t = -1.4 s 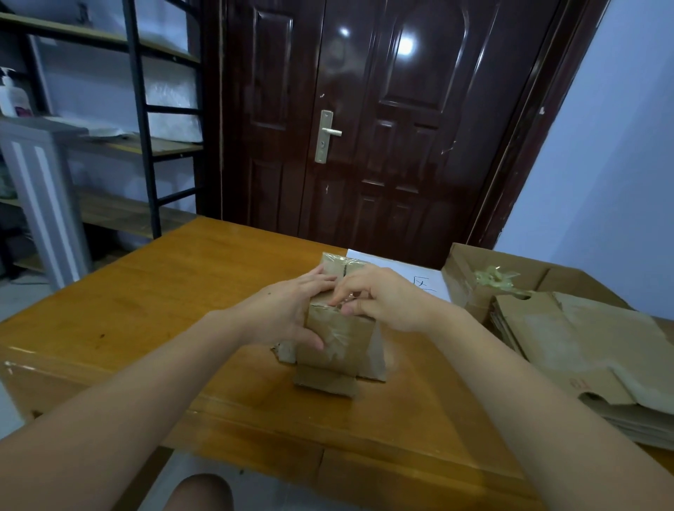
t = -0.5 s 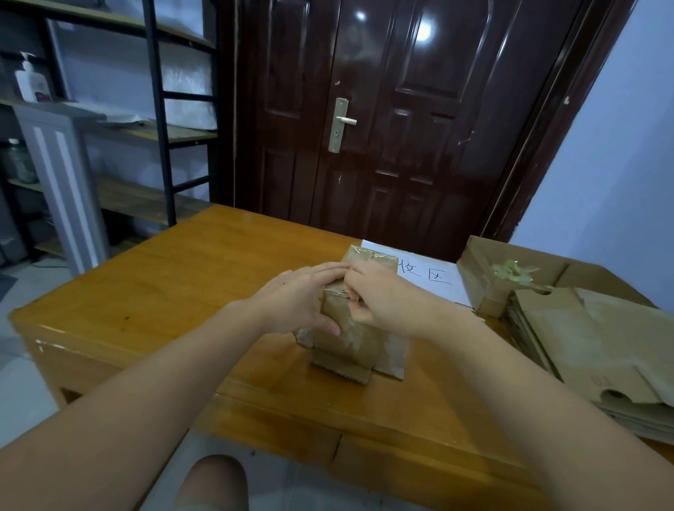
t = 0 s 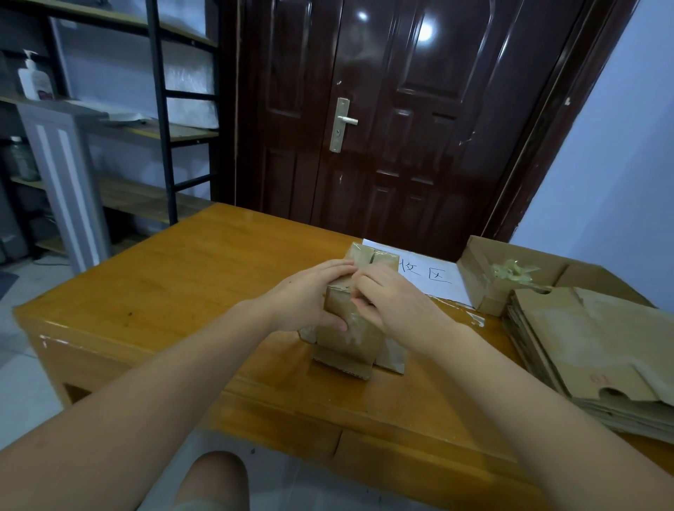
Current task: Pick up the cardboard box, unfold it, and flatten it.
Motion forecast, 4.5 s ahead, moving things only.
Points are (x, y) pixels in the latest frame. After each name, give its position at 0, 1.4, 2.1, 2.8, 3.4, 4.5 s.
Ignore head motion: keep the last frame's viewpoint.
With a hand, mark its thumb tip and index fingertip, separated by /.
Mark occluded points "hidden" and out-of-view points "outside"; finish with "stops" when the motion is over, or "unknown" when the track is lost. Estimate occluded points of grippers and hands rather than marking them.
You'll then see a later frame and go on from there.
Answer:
small taped brown cardboard box: (357, 312) (360, 311) (366, 302) (379, 308) stops
left hand: (348, 328)/(357, 261) (350, 334)/(360, 265) (387, 333)/(337, 264) (373, 338)/(348, 262) (344, 344)/(352, 261) (378, 347)/(351, 260)
right hand: (357, 294)/(361, 297) (353, 297)/(357, 294) (367, 279)/(361, 277) (368, 315)/(367, 285) (348, 319)/(370, 287) (357, 307)/(360, 287)

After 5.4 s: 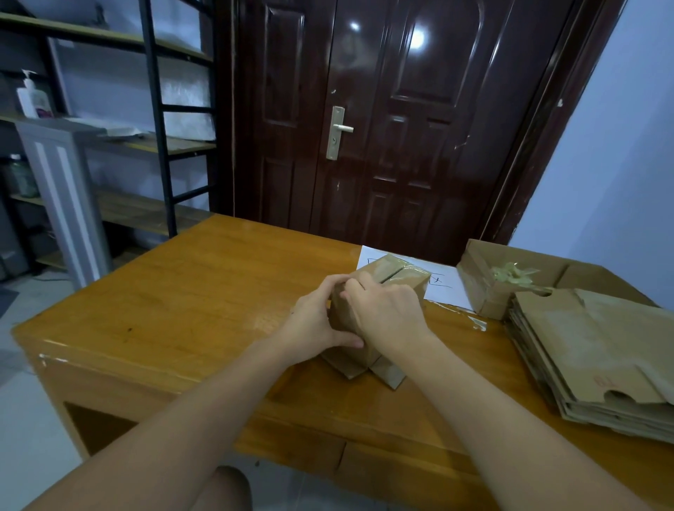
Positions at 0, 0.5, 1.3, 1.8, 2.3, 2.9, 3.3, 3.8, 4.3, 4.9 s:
small taped brown cardboard box: (376, 313) (382, 314) (382, 316) (384, 318) (380, 318) (384, 316) (383, 316) (384, 319) (399, 317) (400, 321)
left hand: (365, 345)/(354, 278) (389, 353)/(355, 272) (358, 330)/(360, 282) (358, 331)/(359, 279) (362, 328)/(348, 284) (358, 320)/(355, 293) (361, 322)/(354, 297) (376, 330)/(350, 276) (409, 339)/(367, 270) (397, 343)/(370, 279)
right hand: (353, 320)/(358, 295) (364, 273)/(374, 282) (352, 320)/(361, 297) (356, 315)/(367, 297) (340, 271)/(358, 281) (344, 300)/(342, 285) (349, 310)/(348, 295) (375, 277)/(366, 276) (377, 321)/(364, 286) (379, 292)/(387, 300)

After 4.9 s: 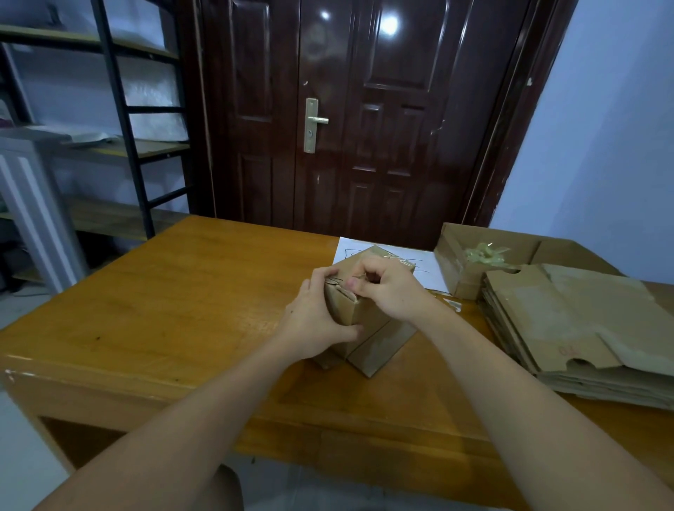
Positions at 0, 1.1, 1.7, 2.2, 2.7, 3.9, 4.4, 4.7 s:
left hand: (366, 330)/(338, 269) (357, 331)/(338, 270) (353, 334)/(339, 272) (349, 334)/(338, 271) (352, 347)/(340, 271) stops
right hand: (345, 281)/(353, 288) (338, 289)/(339, 285) (342, 288)/(342, 260) (341, 309)/(334, 298) (330, 328)/(339, 296) (342, 312)/(337, 293) (350, 284)/(343, 285) (341, 304)/(333, 291)

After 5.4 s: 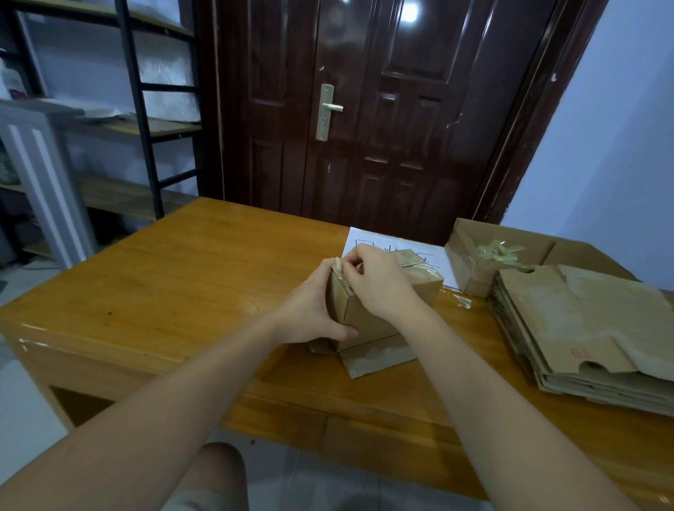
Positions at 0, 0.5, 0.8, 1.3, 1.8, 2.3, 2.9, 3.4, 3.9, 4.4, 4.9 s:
right hand: (344, 261)/(343, 268) (347, 273)/(343, 275) (353, 268)/(349, 273) (364, 266)/(359, 276) (346, 263)/(350, 272) (344, 265)/(347, 257) (363, 279)/(348, 279) (352, 303)/(357, 286) (358, 319)/(355, 281) (354, 298)/(360, 280) (362, 311)/(360, 279)

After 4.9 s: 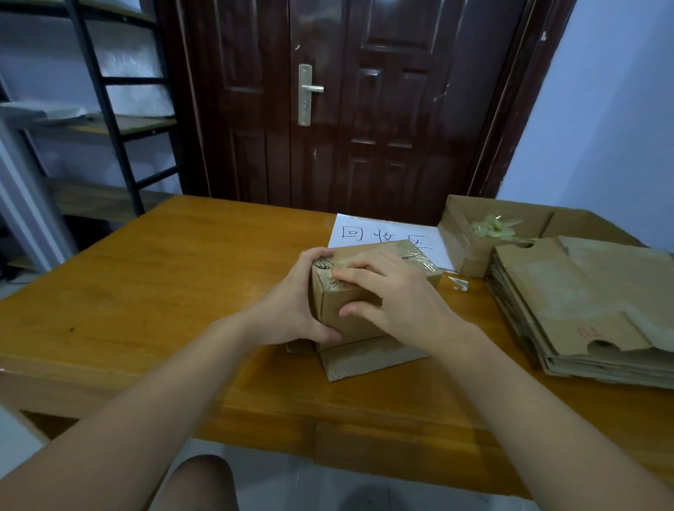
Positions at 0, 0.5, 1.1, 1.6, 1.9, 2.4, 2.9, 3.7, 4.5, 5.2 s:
right hand: (344, 305)/(340, 270) (340, 286)/(341, 274) (329, 304)/(343, 282) (346, 296)/(342, 265) (339, 301)/(341, 269) (343, 292)/(347, 264) (325, 305)/(314, 257) (344, 306)/(348, 280) (346, 310)/(340, 273) (342, 282)/(337, 281)

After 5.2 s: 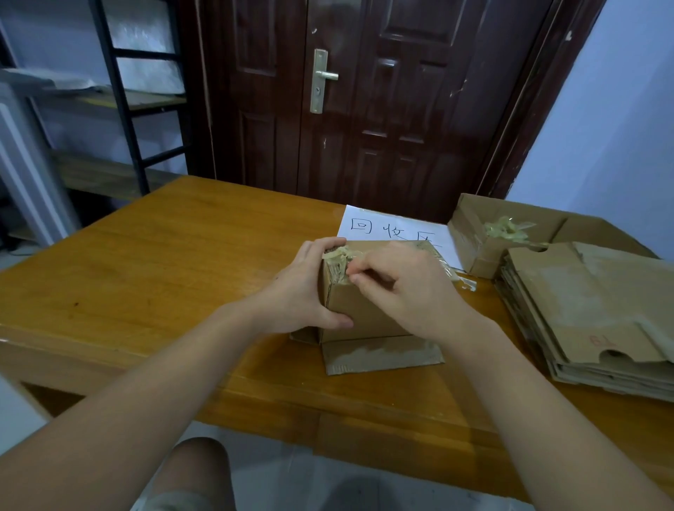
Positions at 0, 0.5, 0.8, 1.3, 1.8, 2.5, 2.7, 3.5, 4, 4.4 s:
right hand: (357, 275)/(351, 272) (353, 252)/(345, 247) (363, 266)/(350, 266) (338, 288)/(353, 280) (348, 271)/(352, 269) (339, 282)/(352, 277) (346, 282)/(351, 271) (349, 285)/(354, 278) (350, 285)/(360, 285) (348, 280)/(359, 285)

